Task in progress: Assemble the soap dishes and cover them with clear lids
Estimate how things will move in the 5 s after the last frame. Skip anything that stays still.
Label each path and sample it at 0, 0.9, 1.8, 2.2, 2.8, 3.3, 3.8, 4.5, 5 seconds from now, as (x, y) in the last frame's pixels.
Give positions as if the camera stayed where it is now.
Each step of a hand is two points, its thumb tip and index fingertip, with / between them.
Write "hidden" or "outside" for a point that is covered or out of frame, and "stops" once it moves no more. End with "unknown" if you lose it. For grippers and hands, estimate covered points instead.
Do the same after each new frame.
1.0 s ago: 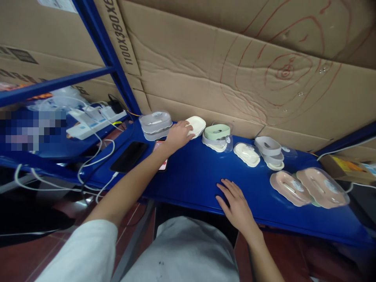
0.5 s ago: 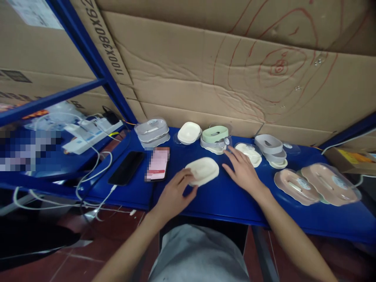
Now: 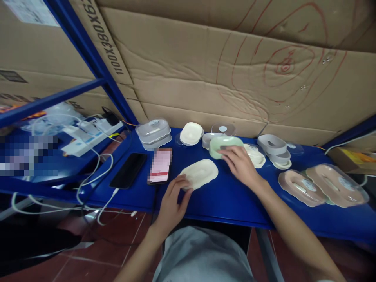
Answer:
green soap dish tray: (226, 146) (210, 189) (208, 188) (209, 188) (209, 190) (203, 182) (197, 164) (191, 157) (191, 157)
clear lid with sticker: (227, 147) (227, 147) (232, 161) (240, 167) (209, 187) (203, 178) (197, 161) (191, 153) (191, 153)
grey soap dish tray: (209, 140) (209, 140) (209, 140) (209, 140) (209, 140) (211, 149) (222, 152) (224, 172) (212, 187)
left hand: (188, 189)/(190, 186) (203, 205)/(206, 195) (200, 198)/(199, 180) (199, 198)/(199, 179) (201, 201)/(201, 179) (197, 192)/(191, 175) (194, 172)/(197, 162) (212, 180)/(219, 169) (206, 198)/(210, 189)
right hand: (224, 157)/(217, 152) (222, 196)/(214, 184) (226, 172)/(234, 159) (241, 175)/(245, 163) (217, 202)/(210, 189) (220, 166)/(214, 153) (222, 163)/(219, 156) (226, 170)/(221, 168) (228, 134)/(228, 125)

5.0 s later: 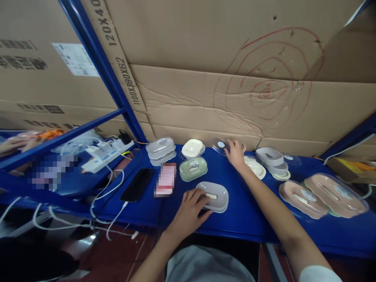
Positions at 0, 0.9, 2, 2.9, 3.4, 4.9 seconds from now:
grey soap dish tray: (212, 197) (215, 202) (219, 195) (218, 162) stops
clear lid with sticker: (223, 146) (216, 197) (219, 191) (218, 159) stops
cream soap dish base: (192, 147) (192, 147) (192, 147) (195, 147) (222, 192) (224, 201)
grey soap dish tray: hidden hidden (196, 155) (196, 155) (196, 155) (219, 191)
left hand: (208, 210)/(211, 201) (209, 215)/(213, 196) (213, 213)/(212, 196) (198, 156)/(193, 148) (219, 206)/(217, 202) (223, 204)/(224, 193)
right hand: (227, 148)/(227, 140) (226, 217)/(219, 204) (227, 210)/(226, 193) (226, 209)/(225, 197) (230, 210)/(230, 191) (229, 205)/(231, 185)

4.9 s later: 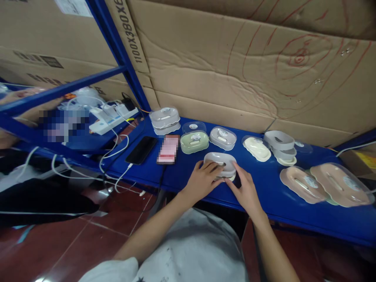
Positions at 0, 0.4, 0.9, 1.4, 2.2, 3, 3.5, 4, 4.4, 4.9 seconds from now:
green soap dish tray: (194, 143) (194, 143) (194, 143) (194, 143) (194, 143) (194, 143) (194, 143) (194, 143) (190, 126) (190, 125)
clear lid with sticker: (194, 139) (194, 139) (194, 139) (194, 139) (194, 139) (194, 139) (194, 139) (194, 139) (190, 123) (190, 122)
grey soap dish tray: (220, 164) (219, 168) (220, 166) (220, 167) (221, 167) (222, 167) (221, 169) (209, 154) (204, 141) (204, 139)
clear lid with sticker: (194, 128) (194, 128) (198, 125) (209, 127) (221, 163) (223, 164) (222, 165) (209, 150) (204, 137) (204, 136)
left hand: (222, 177)/(224, 168) (211, 154)/(214, 149) (195, 136)/(199, 126) (205, 134)/(204, 129) (218, 178)/(219, 173) (219, 179)/(221, 171) (218, 178)/(221, 174) (201, 160)/(205, 153) (199, 149)/(201, 137) (214, 175)/(218, 164)
right hand: (227, 179)/(232, 162) (226, 182)/(229, 168) (226, 181)/(229, 167) (226, 181)/(236, 162) (228, 181)/(233, 165) (229, 180)/(229, 163) (229, 182)/(225, 168) (227, 182)/(222, 174) (226, 157)/(224, 148) (248, 161)/(252, 149)

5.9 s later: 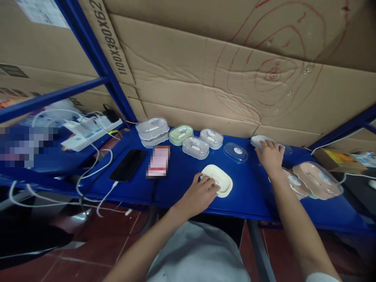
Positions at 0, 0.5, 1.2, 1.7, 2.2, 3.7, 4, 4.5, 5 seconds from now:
cream soap dish base: (217, 180) (211, 187) (211, 187) (209, 189) (209, 192) hidden hidden hidden hidden
grey soap dish tray: (269, 151) (269, 148) (233, 163) (226, 170) (212, 177) (204, 184) (206, 184) stops
clear lid with sticker: (236, 152) (236, 152) (236, 152) (236, 152) (236, 152) (205, 180) (207, 180) stops
grey soap dish tray: (263, 142) (254, 144) (267, 153) stops
left hand: (217, 194)/(220, 191) (182, 177)/(178, 161) (193, 186)/(194, 170) (195, 198)/(203, 194) (200, 194)/(204, 176) (199, 197)/(200, 175) stops
right hand: (259, 147)/(261, 143) (258, 153)/(259, 148) (238, 180)/(237, 175) (223, 184)/(223, 174) (222, 192)/(217, 184) (215, 193)/(208, 180) (214, 195)/(208, 182) (215, 197)/(207, 185) (258, 159)/(266, 151)

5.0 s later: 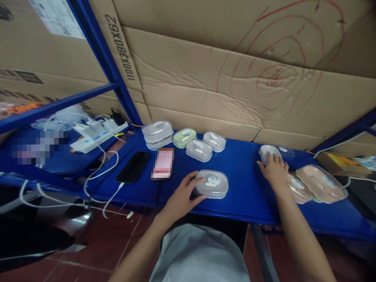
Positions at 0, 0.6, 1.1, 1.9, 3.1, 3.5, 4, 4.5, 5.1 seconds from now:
grey soap dish tray: (211, 185) (214, 174) (234, 153) stops
clear lid with sticker: (212, 181) (215, 170) (235, 150) stops
grey soap dish tray: (270, 155) (249, 171) (231, 179) (210, 174) (215, 176) (216, 177) (215, 176) (215, 182) (214, 183)
cream soap dish base: (272, 164) (272, 164) (272, 164) (243, 175) (217, 186) hidden hidden hidden hidden
clear lid with sticker: (285, 151) (285, 151) (285, 151) (285, 151) (285, 151) (285, 151) (263, 153) (251, 178) (215, 178)
left hand: (203, 196)/(203, 179) (211, 184)/(210, 171) (232, 190)/(236, 181) (206, 187)/(210, 184) (210, 190)/(215, 185) (210, 190)/(215, 185) (209, 191)/(214, 185) (209, 194)/(214, 188) (209, 194)/(212, 183)
right hand: (261, 161)/(268, 154) (252, 185)/(249, 177) (251, 193)/(238, 181) (245, 188)/(235, 180) (225, 192)/(216, 185) (256, 147)/(256, 144) (253, 156)/(260, 152) (250, 188)/(254, 179) (225, 195)/(218, 183)

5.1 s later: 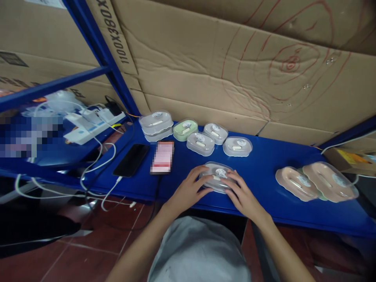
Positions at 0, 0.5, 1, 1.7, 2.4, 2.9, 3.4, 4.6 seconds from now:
green soap dish tray: (186, 132) (186, 132) (186, 132) (186, 132) (186, 132) (186, 132) (186, 132) (194, 133)
grey soap dish tray: (216, 134) (216, 134) (216, 134) (216, 134) (216, 134) (216, 134) (219, 135) (226, 135)
clear lid with sticker: (216, 131) (216, 131) (216, 131) (216, 131) (216, 131) (216, 131) (222, 125) (229, 126)
grey soap dish tray: (200, 144) (200, 144) (200, 144) (200, 144) (200, 144) (202, 148) (205, 152) (205, 152)
clear lid with sticker: (239, 144) (239, 144) (239, 144) (239, 144) (245, 139) (249, 138) stops
left hand: (211, 189)/(214, 178) (212, 190)/(213, 180) (212, 190)/(219, 177) (212, 187)/(218, 175) (196, 141)/(198, 141) (200, 157)/(204, 155) (198, 141)/(202, 140) (190, 141)/(194, 136)
right hand: (227, 191)/(221, 179) (225, 193)/(220, 181) (225, 192)/(221, 178) (232, 177)/(225, 164) (242, 143)/(238, 140) (234, 150)/(232, 146) (229, 131)/(226, 125) (219, 136)/(212, 131)

